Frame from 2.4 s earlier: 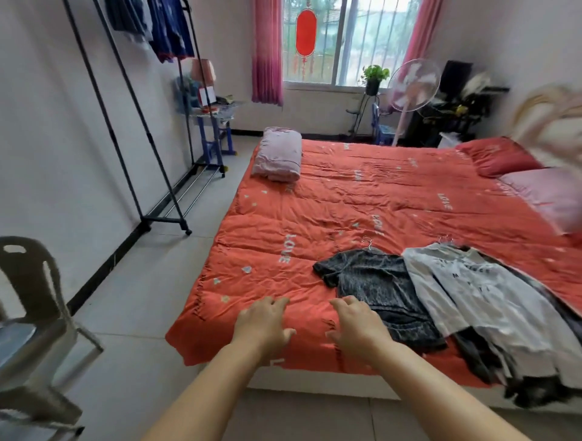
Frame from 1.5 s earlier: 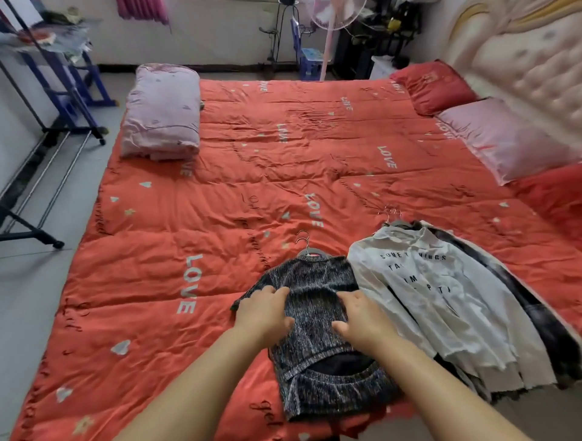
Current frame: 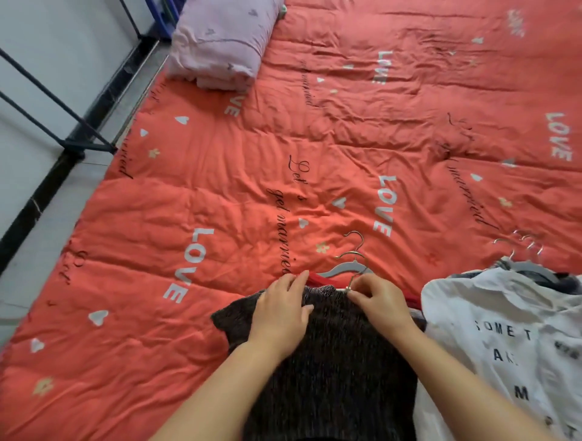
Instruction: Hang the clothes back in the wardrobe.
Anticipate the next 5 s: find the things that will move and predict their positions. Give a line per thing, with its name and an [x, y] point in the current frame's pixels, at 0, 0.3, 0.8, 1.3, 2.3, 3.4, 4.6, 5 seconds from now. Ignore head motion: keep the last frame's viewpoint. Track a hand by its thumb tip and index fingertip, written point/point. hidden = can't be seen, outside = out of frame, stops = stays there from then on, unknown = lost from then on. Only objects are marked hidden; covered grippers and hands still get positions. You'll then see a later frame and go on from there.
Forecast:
dark grey speckled top on hanger: [329, 373] [273, 404] hidden hidden hidden hidden hidden hidden
left hand: [312, 296]/[304, 260] [220, 359]/[221, 307] unknown
right hand: [347, 293]/[349, 293] [252, 338]/[250, 347] unknown

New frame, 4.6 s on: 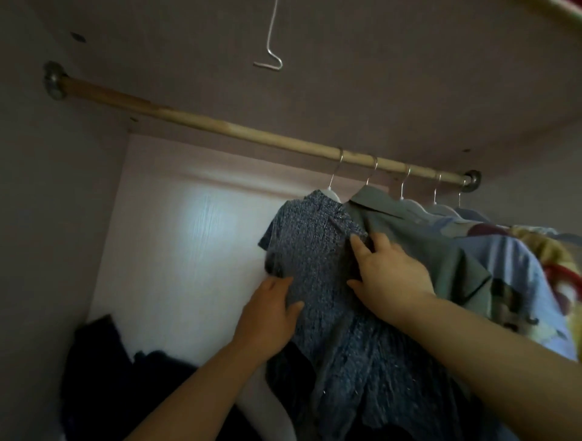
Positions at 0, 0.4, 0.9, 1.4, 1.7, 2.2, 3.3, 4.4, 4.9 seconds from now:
dark grey speckled top on hanger: [332, 314] [361, 362] stops
left hand: [303, 296]/[296, 269] [360, 431]/[335, 367] unknown
right hand: [343, 272]/[350, 224] outside/[414, 372] unknown

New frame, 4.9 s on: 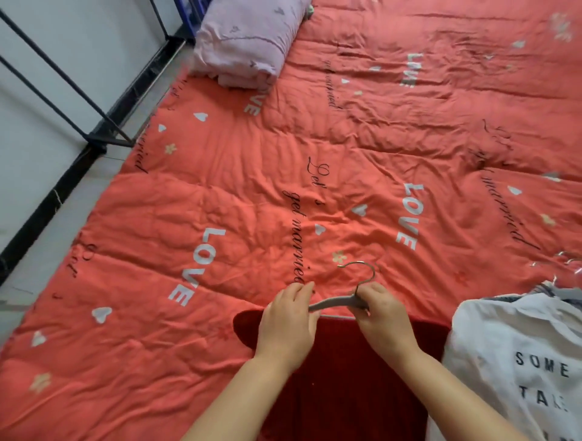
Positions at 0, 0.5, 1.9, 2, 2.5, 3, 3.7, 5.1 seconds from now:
red top on hanger: [341, 386] outside hidden hidden hidden hidden hidden hidden
left hand: [317, 315]/[312, 286] outside unknown
right hand: [350, 309]/[352, 305] outside unknown

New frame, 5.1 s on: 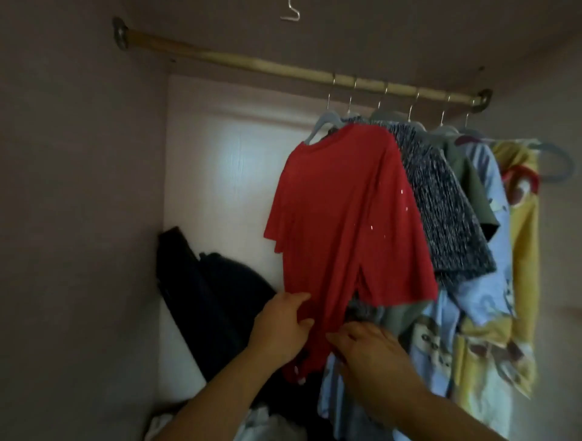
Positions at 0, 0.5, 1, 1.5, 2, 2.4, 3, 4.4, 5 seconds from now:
left hand: [314, 314]/[311, 286] outside unknown
right hand: [337, 372]/[329, 364] outside unknown

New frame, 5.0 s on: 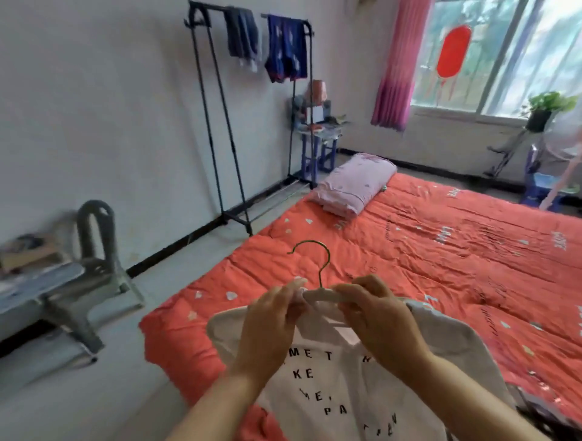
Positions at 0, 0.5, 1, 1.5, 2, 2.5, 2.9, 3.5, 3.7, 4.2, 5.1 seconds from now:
white lettered shirt on hanger: [346, 386] outside hidden hidden hidden hidden hidden hidden hidden hidden hidden
left hand: [304, 299]/[306, 275] outside unknown
right hand: [342, 299]/[330, 288] outside unknown

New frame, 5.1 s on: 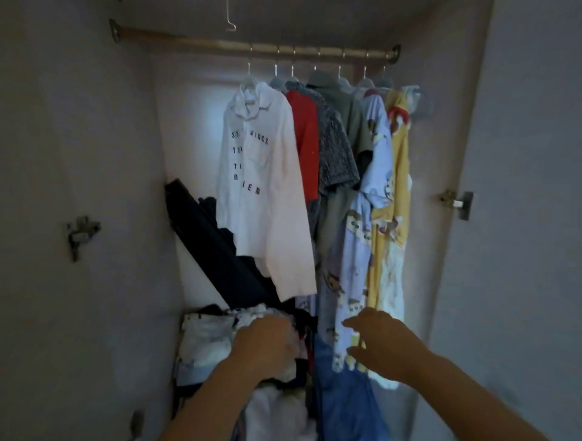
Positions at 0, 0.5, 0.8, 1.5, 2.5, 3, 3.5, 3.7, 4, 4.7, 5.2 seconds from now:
left hand: [294, 327]/[288, 318] outside unknown
right hand: [342, 335]/[337, 315] outside unknown

